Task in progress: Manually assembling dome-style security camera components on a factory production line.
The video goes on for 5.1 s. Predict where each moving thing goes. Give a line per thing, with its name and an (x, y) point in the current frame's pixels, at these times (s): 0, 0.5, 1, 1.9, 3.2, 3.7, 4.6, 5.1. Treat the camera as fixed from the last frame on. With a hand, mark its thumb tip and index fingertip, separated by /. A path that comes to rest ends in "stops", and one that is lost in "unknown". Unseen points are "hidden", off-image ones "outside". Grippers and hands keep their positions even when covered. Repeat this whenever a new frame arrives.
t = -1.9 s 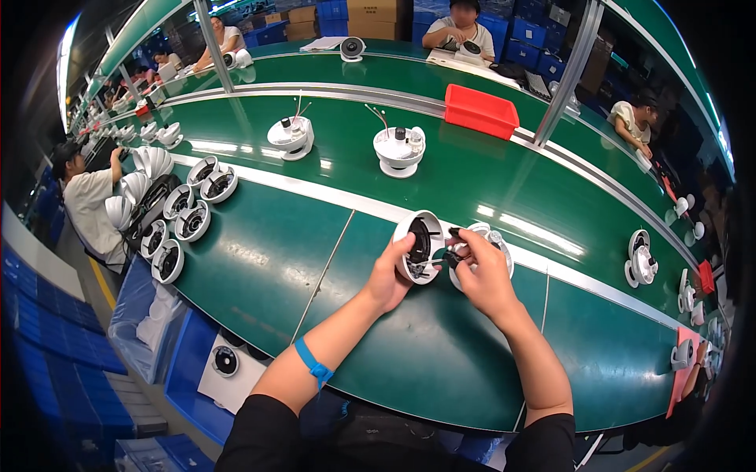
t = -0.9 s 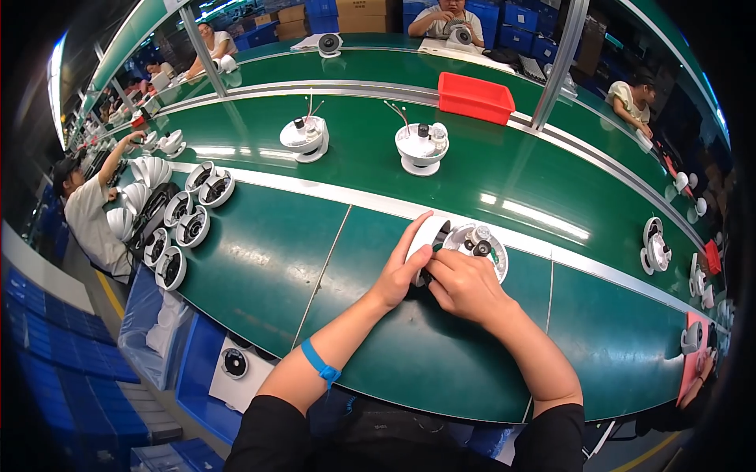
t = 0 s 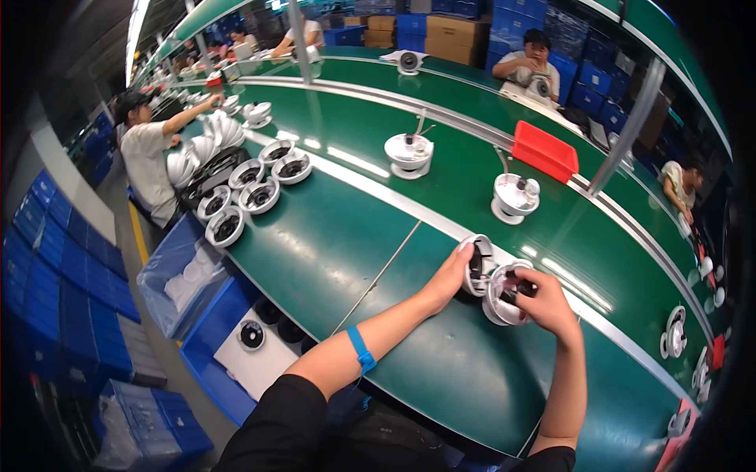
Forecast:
white dome cover with black insert: (477, 264) (458, 262) (485, 191) (661, 288) stops
white camera base with wires: (509, 294) (525, 283) (513, 227) (664, 314) stops
white camera base with wires: (515, 197) (515, 197) (515, 197) (418, 222) (582, 306) stops
white camera base with wires: (409, 153) (409, 153) (409, 153) (409, 153) (409, 153) (421, 190) (553, 274) (568, 281)
white dome cover with black insert: (250, 334) (250, 334) (250, 334) (250, 334) (250, 334) (204, 288) (310, 282) (375, 268)
white dome cover with black insert: hidden hidden (244, 296) (244, 296) (244, 296) (203, 265) (357, 217) (346, 226)
white dome cover with black insert: hidden hidden (229, 292) (169, 260) (306, 196) stops
white dome cover with black insert: hidden hidden (246, 310) (171, 293) (292, 234) stops
left hand: (471, 245)/(474, 241) (182, 280)/(198, 282) (220, 297)/(229, 300) (159, 266)/(168, 267) (177, 269)/(175, 274) (199, 271)/(202, 277) (325, 219)/(320, 235) (360, 258)/(350, 244)
right hand: (524, 297)/(518, 280) (525, 251)/(520, 249) (494, 197)/(512, 191) (431, 198)/(438, 182) (312, 127)/(319, 124) (302, 154)/(308, 141) (535, 247)/(556, 208) (575, 252)/(575, 234)

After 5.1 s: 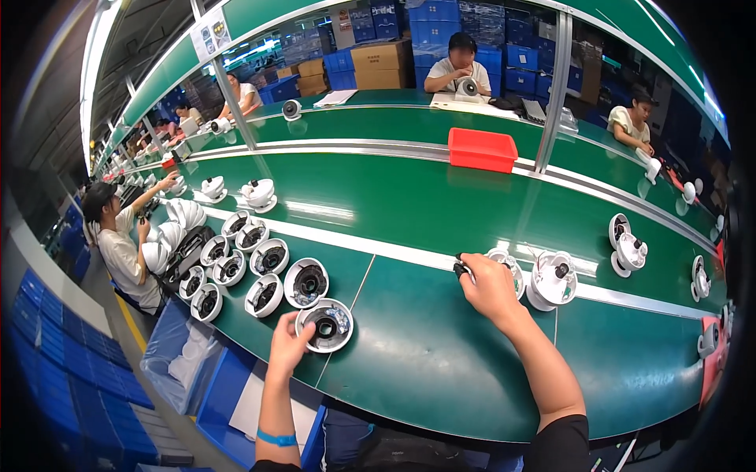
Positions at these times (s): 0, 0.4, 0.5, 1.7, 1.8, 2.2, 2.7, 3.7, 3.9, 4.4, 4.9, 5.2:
white camera base with wires: (504, 273) (504, 271) (504, 271) (458, 270) stops
white dome cover with black insert: (325, 326) (386, 299) (401, 274) (357, 241) (356, 241) (357, 243) (359, 245) (374, 248) (373, 247) (375, 244) (388, 249) (399, 250)
left hand: (311, 323)/(303, 313) (372, 279)/(378, 276) (386, 258)/(395, 253) (343, 235)/(377, 234) (345, 235)/(377, 234) (363, 248)/(383, 235) (379, 268)/(392, 240) (384, 254)/(397, 241) (386, 256)/(397, 240) (391, 263)/(395, 237) (395, 252)/(406, 242) (407, 257)/(417, 246)
right hand: (466, 272)/(464, 258) (466, 268)/(465, 258) (468, 266)/(466, 256) (398, 265)/(397, 260) (397, 266)/(394, 260) (393, 273)/(390, 266) (396, 273)/(396, 272) (400, 281)/(396, 272) (400, 282)/(397, 272) (403, 280)/(403, 273) (422, 265)/(418, 260) (427, 263)/(425, 255)

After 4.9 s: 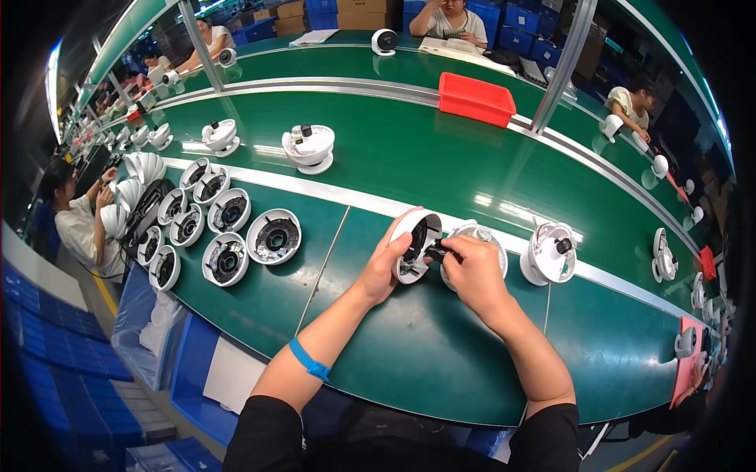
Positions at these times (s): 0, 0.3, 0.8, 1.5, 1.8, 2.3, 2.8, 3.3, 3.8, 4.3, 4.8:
white camera base with wires: (480, 250) (480, 250) (480, 250) (480, 250) (465, 264) (482, 237) (505, 198) stops
white camera base with wires: (308, 147) (308, 147) (308, 147) (308, 147) (308, 147) (308, 147) (308, 147) (365, 168) (425, 259) (432, 250) (439, 258)
white dome cover with black insert: (416, 245) (442, 253) (458, 247) (461, 250) (436, 248) (496, 211) (492, 136) stops
white dome cover with black insert: (274, 237) (274, 237) (274, 237) (274, 237) (274, 237) (251, 258) (289, 230) (344, 279) (333, 242) (324, 247) (348, 243)
left hand: (405, 230)/(420, 211) (429, 243)/(438, 218) (437, 240)/(444, 213) (444, 266)/(434, 212) (411, 227)/(427, 222) (348, 242)/(313, 217) (358, 255)/(344, 213) (328, 259)/(314, 221) (297, 223)/(322, 222) (271, 215)/(334, 208) (311, 219)/(359, 215)
right hand: (450, 255)/(442, 245) (458, 253)/(454, 237) (443, 281)/(442, 268) (444, 284)/(447, 281) (474, 265)/(473, 254) (497, 221)/(491, 213) (410, 148)/(415, 120) (392, 169)/(390, 123) (444, 261)/(454, 225) (383, 294)/(384, 271) (386, 286)/(374, 270)

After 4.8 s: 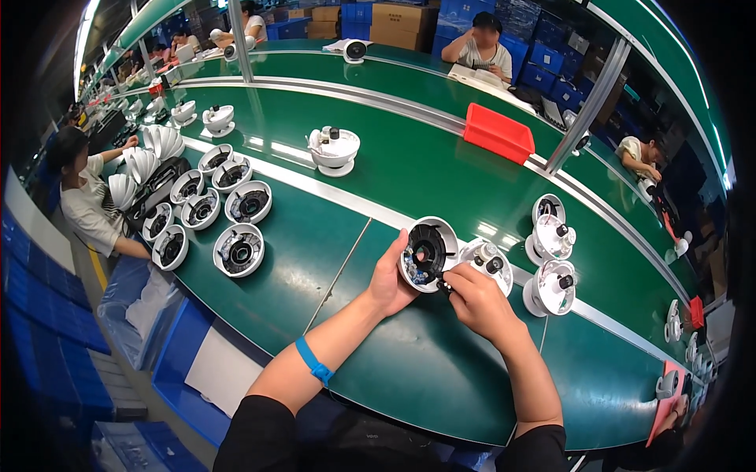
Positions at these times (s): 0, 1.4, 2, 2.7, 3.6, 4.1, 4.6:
white dome cover with black insert: (428, 254) (424, 258) (428, 262) (442, 270) (453, 278) (466, 282) (473, 284)
left hand: (400, 228)/(438, 232) (422, 279)/(436, 230) (427, 265)/(434, 232) (445, 277)/(445, 240) (451, 267)/(457, 247) (469, 279)/(471, 253) (477, 283)/(479, 258)
right hand: (452, 293)/(446, 278) (431, 283)/(431, 274) (428, 292)/(429, 277) (439, 302)/(446, 294) (469, 291)/(465, 280) (468, 303)/(468, 297) (474, 307)/(476, 304)

